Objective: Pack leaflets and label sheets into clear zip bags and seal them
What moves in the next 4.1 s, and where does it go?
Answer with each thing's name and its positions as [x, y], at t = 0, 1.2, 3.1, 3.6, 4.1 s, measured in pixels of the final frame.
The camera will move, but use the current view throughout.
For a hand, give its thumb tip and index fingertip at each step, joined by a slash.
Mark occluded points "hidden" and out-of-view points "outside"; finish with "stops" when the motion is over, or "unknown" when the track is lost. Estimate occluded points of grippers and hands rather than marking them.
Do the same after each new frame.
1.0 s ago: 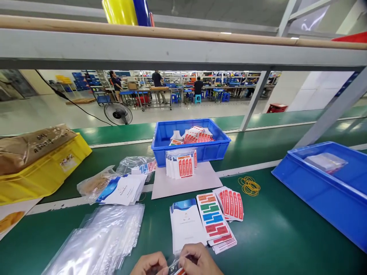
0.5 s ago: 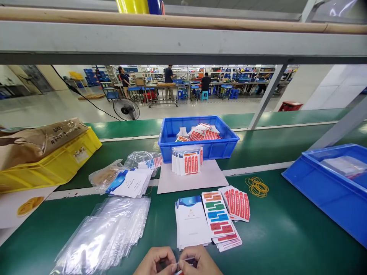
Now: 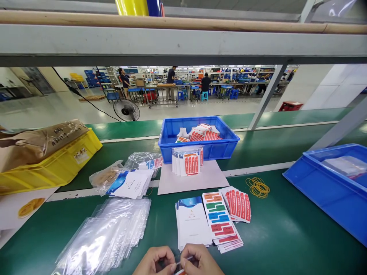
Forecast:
zip bag filled with label sheets: [179, 270] outside [191, 165] stops
white and blue leaflet: [193, 222] [193, 222] [187, 225] [172, 237] [163, 240]
left hand: [179, 263]/[171, 270] [167, 260]/[163, 272] [162, 237]/[164, 240] [158, 234]/[171, 229] [162, 241]/[157, 226]
right hand: [183, 265]/[182, 270] [179, 273]/[181, 269] [192, 257]/[183, 218] [177, 263]/[168, 252] [215, 200]/[212, 192]

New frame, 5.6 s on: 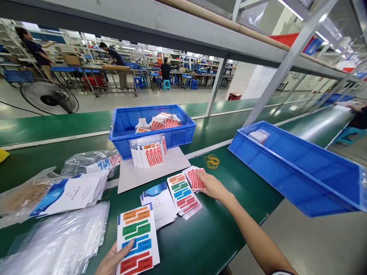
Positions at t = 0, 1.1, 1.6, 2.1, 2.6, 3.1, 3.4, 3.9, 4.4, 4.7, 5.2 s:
red label sheet: [196, 179] [196, 177] [174, 210] outside outside outside outside outside outside stops
clear zip bag: hidden hidden hidden hidden [37, 272] outside outside outside outside outside outside
right hand: [199, 191]/[195, 173] [202, 187]/[195, 183] unknown

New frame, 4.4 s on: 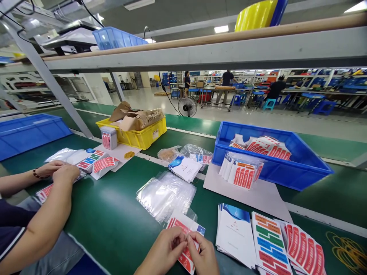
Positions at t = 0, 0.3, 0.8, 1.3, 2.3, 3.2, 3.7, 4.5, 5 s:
red label sheet: [183, 241] [183, 243] [180, 241] [184, 239] [190, 248] outside outside outside outside
clear zip bag: [178, 228] [180, 229] [180, 230] [168, 231] [143, 237] [155, 249] [157, 250] [159, 251] [160, 244]
left hand: [189, 241]/[183, 251] [182, 238]/[181, 250] [181, 245]/[180, 254] [176, 250]/[177, 257] [156, 231]/[151, 240] [180, 252]/[178, 262] [182, 252]/[182, 262] [184, 251]/[185, 259] [185, 251]/[185, 257]
right hand: [187, 236]/[183, 246] [185, 238]/[182, 248] [183, 243]/[181, 251] [186, 243]/[185, 251] [200, 255]/[210, 226] [210, 265]/[213, 256] [214, 268]/[215, 261] [217, 274]/[216, 264] [213, 271]/[213, 260]

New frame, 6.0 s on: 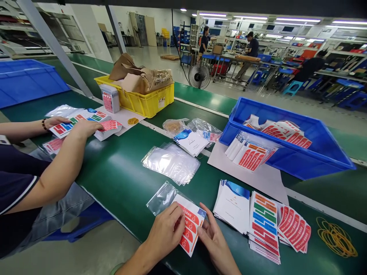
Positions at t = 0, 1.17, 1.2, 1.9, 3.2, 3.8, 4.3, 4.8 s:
red label sheet: [187, 225] [199, 226] [199, 226] [197, 231] [202, 205] [249, 155] [253, 153] [253, 153]
clear zip bag: [170, 208] [196, 221] [197, 221] [194, 227] [200, 199] [247, 151] [251, 150] [251, 150]
white and blue leaflet: [233, 205] [233, 205] [233, 205] [233, 205] [233, 205] [233, 205] [233, 205] [216, 202]
left hand: [182, 216]/[183, 223] [203, 201]/[197, 203] [203, 201]/[197, 204] [204, 205]/[201, 210] [190, 183]/[184, 188] [195, 176]/[192, 178] [203, 185]/[199, 188] [212, 202]/[214, 194]
right hand: [200, 227]/[200, 205] [213, 207]/[210, 215] [213, 207]/[211, 216] [209, 210]/[208, 216] [212, 208]/[204, 206] [252, 160]/[270, 144] [224, 199]/[239, 171] [212, 242]/[222, 208]

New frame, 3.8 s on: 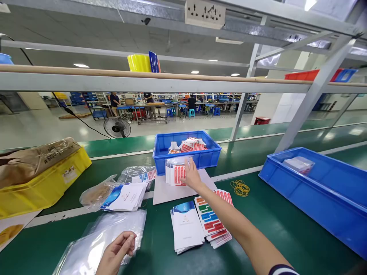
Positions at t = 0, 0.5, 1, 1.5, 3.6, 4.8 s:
white and blue leaflet: [187, 225] [187, 225] [172, 241] [162, 245] hidden hidden
multicolour label sheet: [209, 215] [209, 215] [209, 215] [210, 212] [181, 247] hidden
red label sheet: [224, 199] [224, 199] [224, 199] [224, 199] [225, 199] outside
left hand: [135, 236]/[136, 240] [148, 237]/[148, 244] [166, 245]/[168, 234] [156, 246]/[153, 236] [183, 246]/[173, 236] [117, 252]/[113, 260]
right hand: [182, 178]/[184, 161] [179, 229]/[177, 194] outside/[169, 243] [216, 240]/[209, 217] [235, 205]/[228, 202] outside

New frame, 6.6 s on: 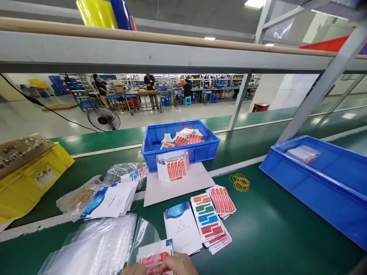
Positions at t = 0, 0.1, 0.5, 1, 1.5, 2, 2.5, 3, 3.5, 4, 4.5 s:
red label sheet: [156, 258] [157, 256] [156, 266] outside outside outside outside outside outside outside outside
clear zip bag: [144, 244] [147, 245] [138, 268] outside outside outside outside outside outside outside outside
right hand: outside [162, 271]/[158, 272] [167, 272]/[163, 255] outside outside outside outside outside outside outside [173, 268]/[176, 273]

